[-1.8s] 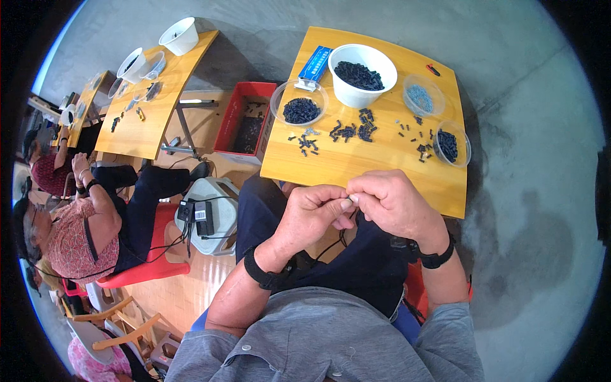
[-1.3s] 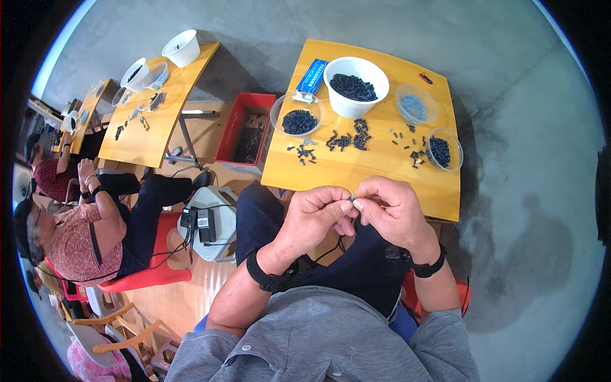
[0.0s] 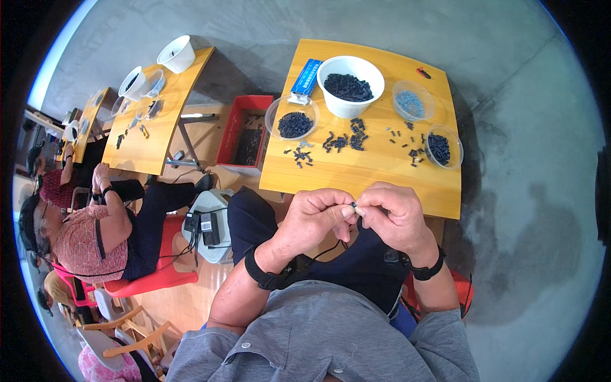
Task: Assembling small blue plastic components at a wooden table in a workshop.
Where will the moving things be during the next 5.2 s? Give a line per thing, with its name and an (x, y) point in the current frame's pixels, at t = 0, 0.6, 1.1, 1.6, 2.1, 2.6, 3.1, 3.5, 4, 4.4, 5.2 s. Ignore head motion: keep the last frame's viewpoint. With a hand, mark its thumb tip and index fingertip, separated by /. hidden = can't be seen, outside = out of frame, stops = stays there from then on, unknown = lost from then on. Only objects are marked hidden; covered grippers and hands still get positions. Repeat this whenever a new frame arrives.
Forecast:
small dark blue plastic housing: (353, 204) (351, 209) (349, 211) (347, 213) (344, 209) (335, 193) (336, 200) (338, 209) (339, 214) (338, 213) (342, 209)
small dark plastic clip piece: hidden hidden hidden hidden hidden hidden (358, 174) (346, 202) (344, 208) hidden hidden
left hand: (350, 208)/(356, 211) (349, 214)/(355, 214) (347, 215)/(351, 216) (343, 215)/(347, 217) (341, 212)/(344, 214) (331, 197)/(335, 197) (334, 205)/(339, 202) (336, 213)/(343, 215) stops
right hand: (363, 206)/(363, 206) (360, 213)/(360, 209) (354, 214)/(353, 212) (342, 152)/(348, 156) (342, 151)/(348, 154) (351, 160)/(353, 163) (363, 174)/(360, 171) (353, 206)/(351, 197) (351, 210)/(349, 205) (346, 213)/(347, 209) (354, 210)/(350, 205)

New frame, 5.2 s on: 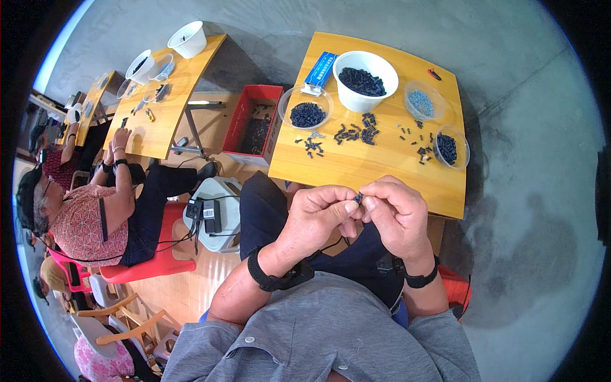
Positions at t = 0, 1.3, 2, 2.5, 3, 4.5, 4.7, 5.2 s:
small dark blue plastic housing: (358, 199) (367, 201) (370, 215) hidden hidden hidden hidden hidden
left hand: (353, 204)/(361, 203) (364, 210)/(370, 203) (369, 220)/(378, 217) (361, 214)/(367, 218) (362, 202)/(365, 187) (342, 172)/(343, 174) stops
right hand: (370, 200)/(366, 194) (389, 182)/(366, 215) (373, 196)/(372, 233) (357, 199)/(343, 214) (416, 161)/(414, 179) (349, 135)/(351, 136) stops

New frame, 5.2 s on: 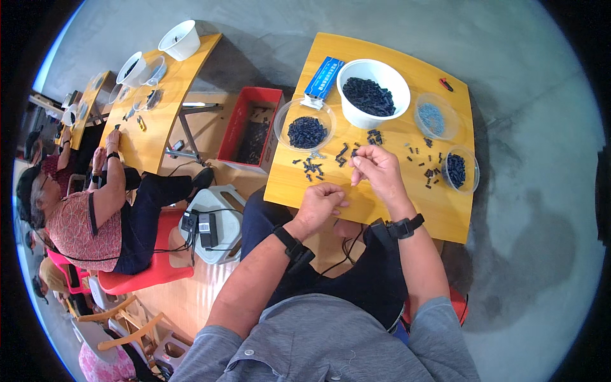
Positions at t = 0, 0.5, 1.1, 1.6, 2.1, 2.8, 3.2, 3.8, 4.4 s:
small dark blue plastic housing: (354, 154) (356, 183) (345, 213) (344, 210) (334, 204) hidden hidden hidden hidden
left hand: (342, 194)/(345, 194) (341, 193)/(343, 181) (343, 216)/(345, 213) (343, 213)/(345, 213) (332, 208)/(333, 208) (337, 197)/(337, 200) stops
right hand: (355, 160)/(354, 159) (365, 185)/(357, 182) (351, 209)/(349, 213) (348, 207)/(346, 214) (371, 187)/(370, 188) (404, 147)/(405, 146) (399, 155)/(399, 149) (395, 154)/(396, 155) (393, 152)/(394, 152)

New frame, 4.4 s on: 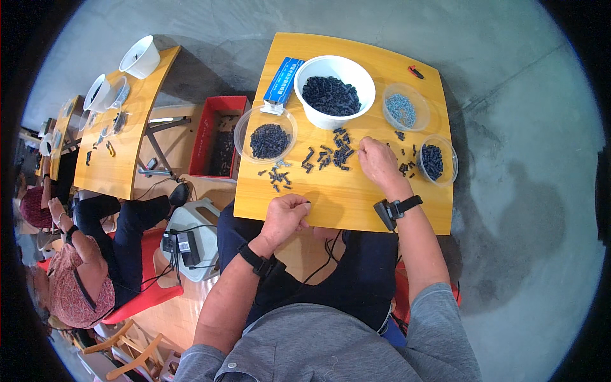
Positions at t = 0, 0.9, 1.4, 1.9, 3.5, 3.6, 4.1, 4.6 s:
right hand: (363, 150)/(365, 150) (379, 160)/(378, 159) (386, 178)/(388, 176) (395, 167)/(411, 162) (399, 162)/(400, 165) (399, 162)/(400, 164) (400, 161)/(403, 163) (376, 190)/(372, 188)

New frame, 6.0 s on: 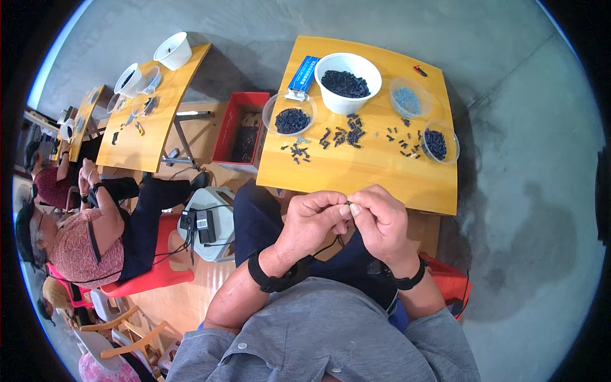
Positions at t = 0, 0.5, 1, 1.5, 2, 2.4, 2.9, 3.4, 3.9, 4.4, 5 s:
small dark blue plastic housing: (348, 202) (349, 202) (349, 200) (345, 202) (341, 208) (338, 212) (337, 212) (338, 212) (328, 192) (334, 198) (336, 201)
small dark plastic clip piece: hidden hidden hidden hidden hidden hidden hidden hidden (344, 157) (344, 193) (340, 197)
left hand: (346, 207)/(351, 207) (346, 205)/(353, 207) (345, 203)/(352, 204) (343, 204)/(349, 207) (339, 213)/(343, 214) (336, 216)/(340, 217) (336, 216)/(338, 217) (336, 216)/(338, 217) (326, 197)/(329, 194) (331, 203)/(336, 197) (334, 207)/(340, 202)
right hand: (354, 205)/(354, 201) (356, 203)/(356, 203) (355, 203)/(356, 203) (350, 204)/(352, 202) (347, 207)/(344, 208) (342, 148)/(343, 148) (325, 151)/(335, 150) (327, 149)/(335, 150) (348, 159)/(346, 159) (352, 195)/(350, 192) (348, 199)/(345, 195)

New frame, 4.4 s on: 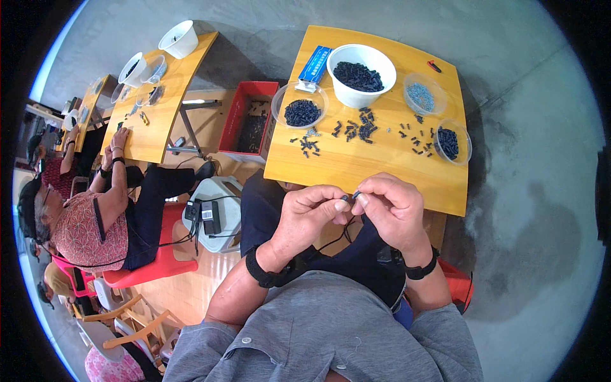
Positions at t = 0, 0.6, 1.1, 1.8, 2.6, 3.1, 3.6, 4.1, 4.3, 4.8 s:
small dark blue plastic housing: (345, 198) (347, 201) (349, 202) (355, 207) (362, 212) hidden hidden hidden hidden hidden
left hand: (342, 203)/(347, 197) (345, 207)/(351, 202) (347, 208)/(352, 206) (352, 213)/(355, 217) (360, 216)/(365, 212) (357, 220)/(368, 213) (349, 217)/(359, 209) (342, 191)/(343, 185) (338, 178)/(338, 175) (336, 167)/(336, 169)
right hand: (364, 196)/(362, 193) (360, 200)/(357, 196) (361, 200)/(361, 199) (360, 207)/(359, 207) (371, 189)/(360, 229) (358, 195)/(362, 231) (351, 197)/(351, 225) (449, 136)/(452, 139) (407, 141)/(407, 141) (353, 135)/(353, 132)

